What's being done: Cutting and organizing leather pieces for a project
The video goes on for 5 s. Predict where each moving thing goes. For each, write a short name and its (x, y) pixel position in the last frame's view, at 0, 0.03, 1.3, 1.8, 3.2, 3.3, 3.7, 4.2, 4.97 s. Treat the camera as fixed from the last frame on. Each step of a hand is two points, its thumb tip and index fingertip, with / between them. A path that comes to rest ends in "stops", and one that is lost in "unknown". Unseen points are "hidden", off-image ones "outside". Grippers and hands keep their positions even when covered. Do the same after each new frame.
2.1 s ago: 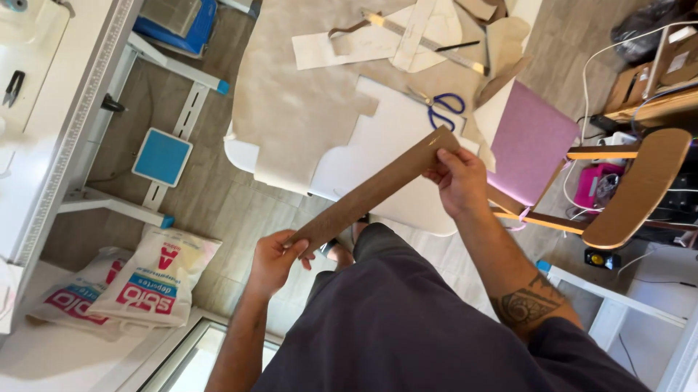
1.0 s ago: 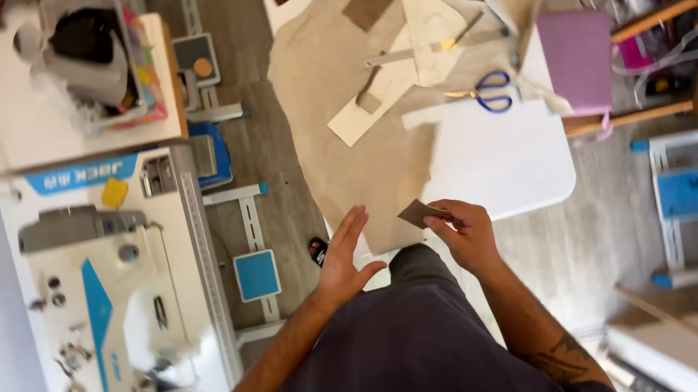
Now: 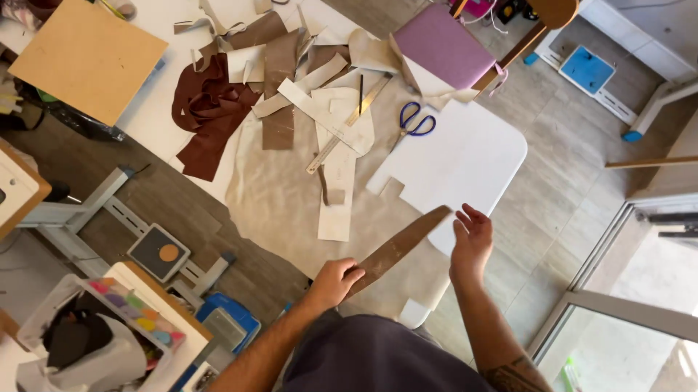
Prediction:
long brown leather strip: (401, 245) (392, 248) (314, 228) (291, 213) (293, 178) (289, 181) (264, 177) hidden hidden
brown leather strip with beige back: (310, 81) (310, 81) (310, 81) (262, 95) (268, 201) (271, 200) (265, 189) hidden hidden
wide brown leather band: (278, 111) (278, 111) (278, 111) (278, 111) (291, 119) (275, 105) (224, 51) (255, 162) (272, 177)
rounded brown leather panel with beige back: (245, 65) (245, 65) (245, 65) (245, 65) (245, 65) (245, 65) (245, 65) (245, 65) (248, 15)
left hand: (366, 273)/(359, 277) (363, 272)/(358, 274) (272, 128)/(273, 103) (248, 104)/(250, 107) (280, 97)/(277, 91) (264, 81)/(266, 79) (220, 47)/(223, 42) (245, 130)/(249, 125) (224, 10)/(224, 8)
right hand: (454, 223)/(464, 214) (448, 228)/(461, 214) (315, 225)/(317, 217) (297, 217)/(291, 206) (287, 182)/(290, 174) (286, 182)/(285, 175) (287, 165)/(268, 159) (283, 143)/(289, 144) (286, 175)/(290, 178)

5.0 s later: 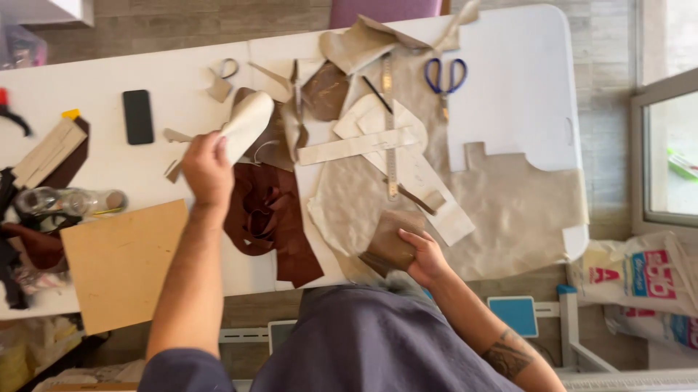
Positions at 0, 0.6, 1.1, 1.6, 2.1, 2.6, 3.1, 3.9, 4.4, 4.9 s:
wide brown leather band: (392, 242) (438, 245) (431, 230) hidden hidden hidden hidden hidden hidden hidden
rounded brown leather panel with beige back: (246, 124) (386, 288) (324, 221) (395, 212) (410, 215) (418, 238) (407, 226) hidden hidden hidden
glossy brown leather panel: (268, 136) (268, 136) (268, 136) (268, 136) (268, 136) (270, 121) (280, 131) (326, 283) (266, 228) (266, 228)
bunch of beige and brown leather offcuts: (180, 150) (180, 150) (180, 150) (180, 150) (180, 150) (180, 150) (180, 150) (180, 150) (180, 150) (202, 140)
left hand: (225, 140)/(224, 138) (363, 295)/(364, 295) (312, 227)/(301, 193) (413, 270)/(425, 259) (287, 197)/(280, 184) (252, 124)/(232, 132) (253, 143)/(243, 109) (304, 330)/(296, 301) (238, 228)/(219, 215) (238, 149)/(229, 130)
right hand: (399, 230)/(402, 227) (441, 234)/(439, 229) (431, 224)/(431, 219) (403, 219)/(399, 214) (405, 226)/(397, 225) (417, 245)/(407, 245) (424, 232)/(412, 235) (362, 246)/(353, 257) (350, 220)/(342, 233) (445, 306)/(441, 313)

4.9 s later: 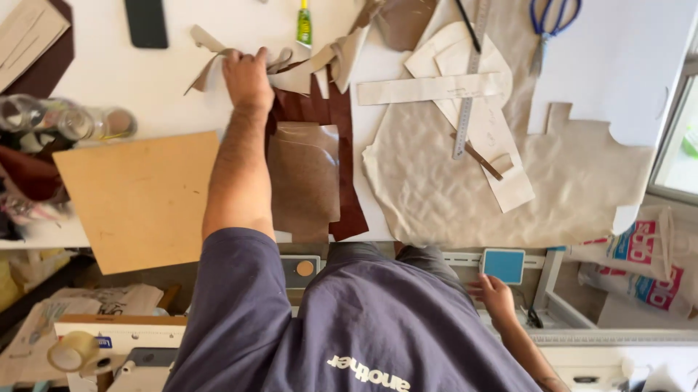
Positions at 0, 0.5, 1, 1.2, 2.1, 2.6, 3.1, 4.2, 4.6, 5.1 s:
bunch of beige and brown leather offcuts: (242, 63) (284, 47) (549, 190) (524, 213) (635, 224) (669, 192) (657, 205) (657, 228) outside outside
thin brown leather offcut: (485, 163) (485, 163) (485, 163) (485, 163) (485, 163) (485, 163) (465, 153) hidden hidden hidden
large beige leather hide: (491, 163) (491, 163) (491, 163) (491, 163) (512, 163) (543, 186) (502, 172) stops
left hand: (275, 78)/(265, 50) (278, 44)/(275, 32) (487, 188)/(485, 184) (503, 236)/(504, 231) outside (482, 48)/(493, 42) (494, 187)/(503, 175) (548, 199)/(551, 201) outside/(689, 202) outside
right hand: (481, 273)/(473, 279) (477, 267)/(471, 268) (486, 250)/(486, 240) (511, 231)/(500, 203) (637, 225)/(639, 222) (661, 196)/(663, 189) (656, 204)/(662, 197) (628, 236)/(626, 222) outside outside

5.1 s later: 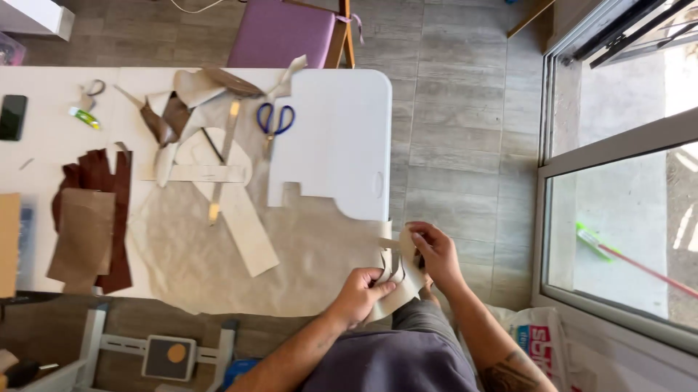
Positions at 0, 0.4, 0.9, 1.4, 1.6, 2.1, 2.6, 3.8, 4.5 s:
bunch of beige and brown leather offcuts: (398, 272) (488, 204) (557, 124) outside outside outside outside outside outside
left hand: (399, 276)/(398, 277) (483, 201)/(484, 206) (569, 90)/(556, 112) outside outside outside outside outside outside
right hand: (416, 232)/(410, 226) (515, 176)/(502, 178) (583, 107)/(537, 97) outside outside outside outside outside outside

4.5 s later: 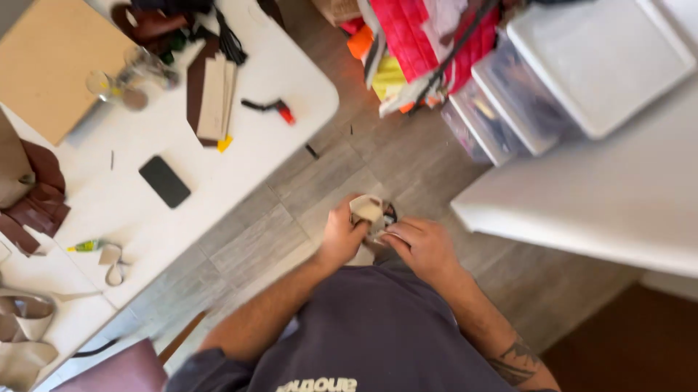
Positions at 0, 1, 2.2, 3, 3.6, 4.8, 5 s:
bunch of beige and brown leather offcuts: (371, 216) outside hidden hidden hidden hidden hidden
reddish-brown leather piece: (147, 24) (147, 24) (147, 24) (157, 24) (137, 3) (370, 52) (426, 45)
left hand: (369, 222)/(375, 205) (270, 13)/(271, 28) (323, 76)/(316, 87) (326, 113)/(316, 122) (326, 99)/(319, 112) (394, 75)/(375, 67) (435, 67)/(424, 60)
right hand: (381, 240)/(386, 237) outside (135, 21)/(132, 22) (147, 2)/(149, 11) outside (384, 68)/(373, 45) (450, 73)/(448, 38)

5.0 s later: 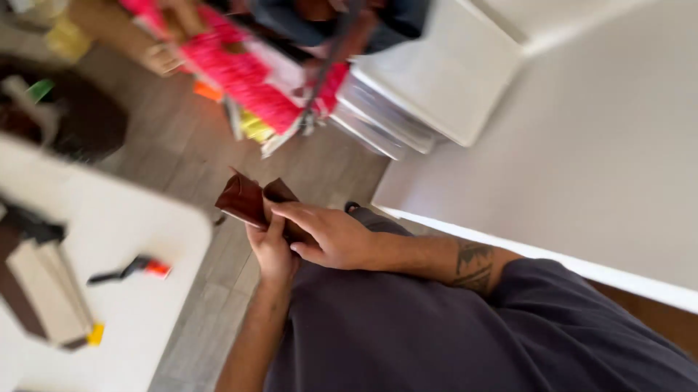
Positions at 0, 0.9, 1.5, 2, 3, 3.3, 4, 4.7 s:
reddish-brown leather piece: (256, 204) (348, 165) (389, 140) hidden hidden hidden hidden hidden
white plastic bin lid: (447, 68) (439, 66) (461, 47) (453, 59) (410, 60) hidden hidden hidden
left hand: (280, 203)/(265, 194) (369, 142)/(346, 141) (406, 122)/(391, 119) (384, 135)/(373, 117) (311, 336)/(305, 331) (320, 371)/(316, 367) outside outside
right hand: (293, 242)/(274, 210) (427, 127)/(419, 138) (449, 113)/(437, 120) (440, 125)/(429, 132) (347, 169)/(353, 180) (312, 208)/(318, 209) (243, 348)/(250, 342) outside

